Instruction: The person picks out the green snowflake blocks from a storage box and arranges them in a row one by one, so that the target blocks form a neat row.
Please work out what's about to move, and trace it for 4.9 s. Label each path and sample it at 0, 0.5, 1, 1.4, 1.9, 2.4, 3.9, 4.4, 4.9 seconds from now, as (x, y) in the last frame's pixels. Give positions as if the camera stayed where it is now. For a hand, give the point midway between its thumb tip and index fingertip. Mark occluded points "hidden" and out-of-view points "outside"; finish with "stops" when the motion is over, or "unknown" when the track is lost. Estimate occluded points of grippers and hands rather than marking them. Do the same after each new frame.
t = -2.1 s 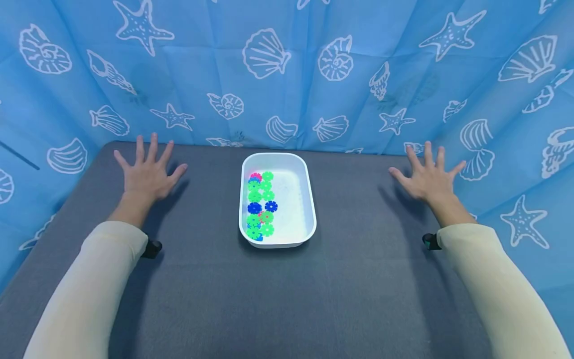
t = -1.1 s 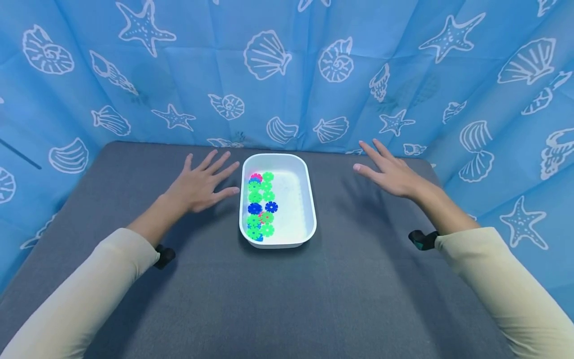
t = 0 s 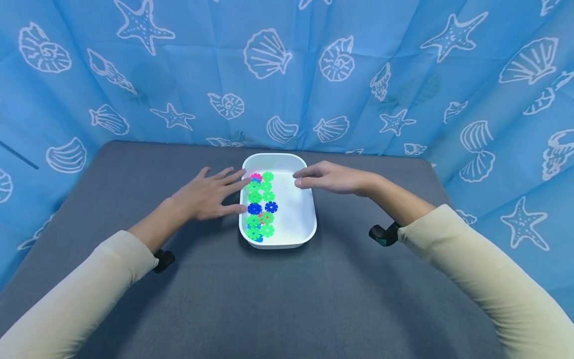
green snowflake block: (254, 233) (254, 233) (254, 233) (254, 233) (254, 233) (253, 234) (266, 235) (276, 222) (307, 198)
right hand: (300, 180) (285, 202) (274, 212) (267, 220) (262, 225) (260, 228) (262, 229) (278, 211) (314, 194)

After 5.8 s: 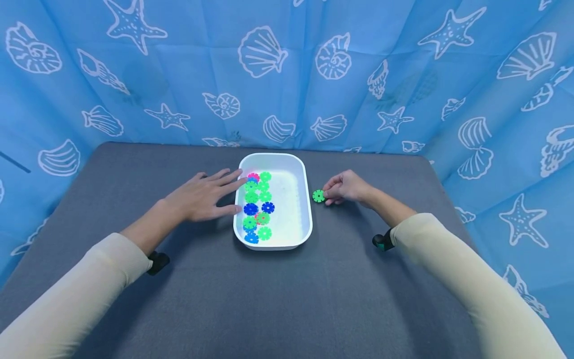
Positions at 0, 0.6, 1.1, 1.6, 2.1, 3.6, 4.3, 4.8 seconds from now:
right hand: (330, 194) (332, 195) (316, 171) (284, 205) (278, 223) (260, 237) (259, 240) (268, 232)

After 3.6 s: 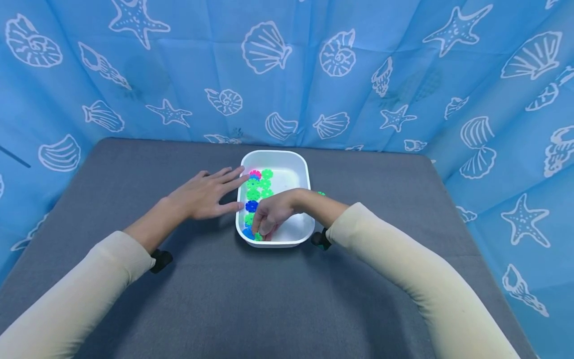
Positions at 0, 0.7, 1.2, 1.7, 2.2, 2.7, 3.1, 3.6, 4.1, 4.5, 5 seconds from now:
green snowflake block: (260, 236) (267, 235) (272, 235) (287, 223) (311, 201) (338, 193) (338, 196) (334, 197) stops
right hand: (262, 234) (261, 238) (270, 229) (284, 215) (313, 193) (347, 186) (349, 191) (346, 195) (345, 194) (327, 176) (294, 195)

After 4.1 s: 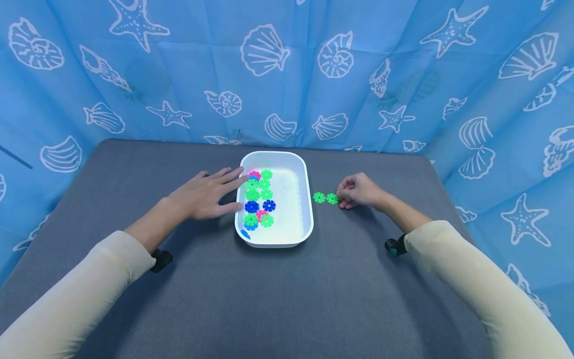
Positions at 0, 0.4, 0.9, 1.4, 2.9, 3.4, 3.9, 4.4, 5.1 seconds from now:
green snowflake block: (266, 220) (266, 220) (266, 220) (266, 220) (249, 228) (245, 229) (243, 227) (251, 235) (258, 224)
right hand: (344, 194) (326, 176) (293, 195) (282, 216) (257, 224) (251, 229) (250, 231) (252, 228) (263, 218)

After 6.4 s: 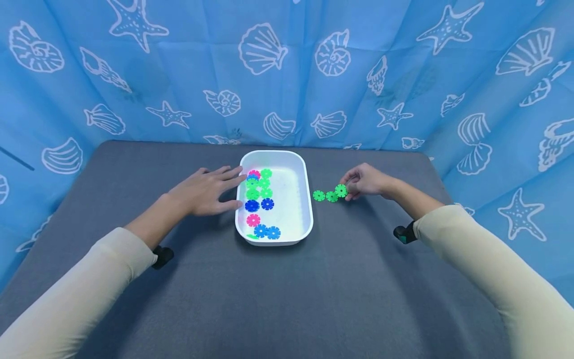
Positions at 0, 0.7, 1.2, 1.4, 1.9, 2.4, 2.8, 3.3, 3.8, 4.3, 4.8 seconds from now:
right hand: (350, 187) (355, 195) (355, 195) (356, 196) (352, 189) (316, 168) (290, 181) (271, 206) (260, 224) (258, 232) (253, 234)

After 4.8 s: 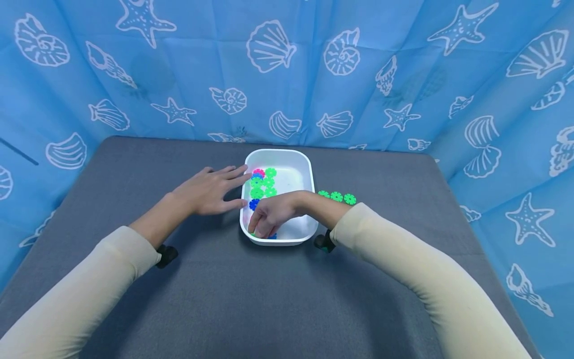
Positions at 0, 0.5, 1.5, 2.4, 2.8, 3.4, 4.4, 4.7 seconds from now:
green snowflake block: (254, 235) (258, 232) (315, 189) (363, 197) stops
right hand: (258, 234) (262, 231) (324, 184) (373, 192) (374, 196) (375, 198) (310, 166) (281, 176)

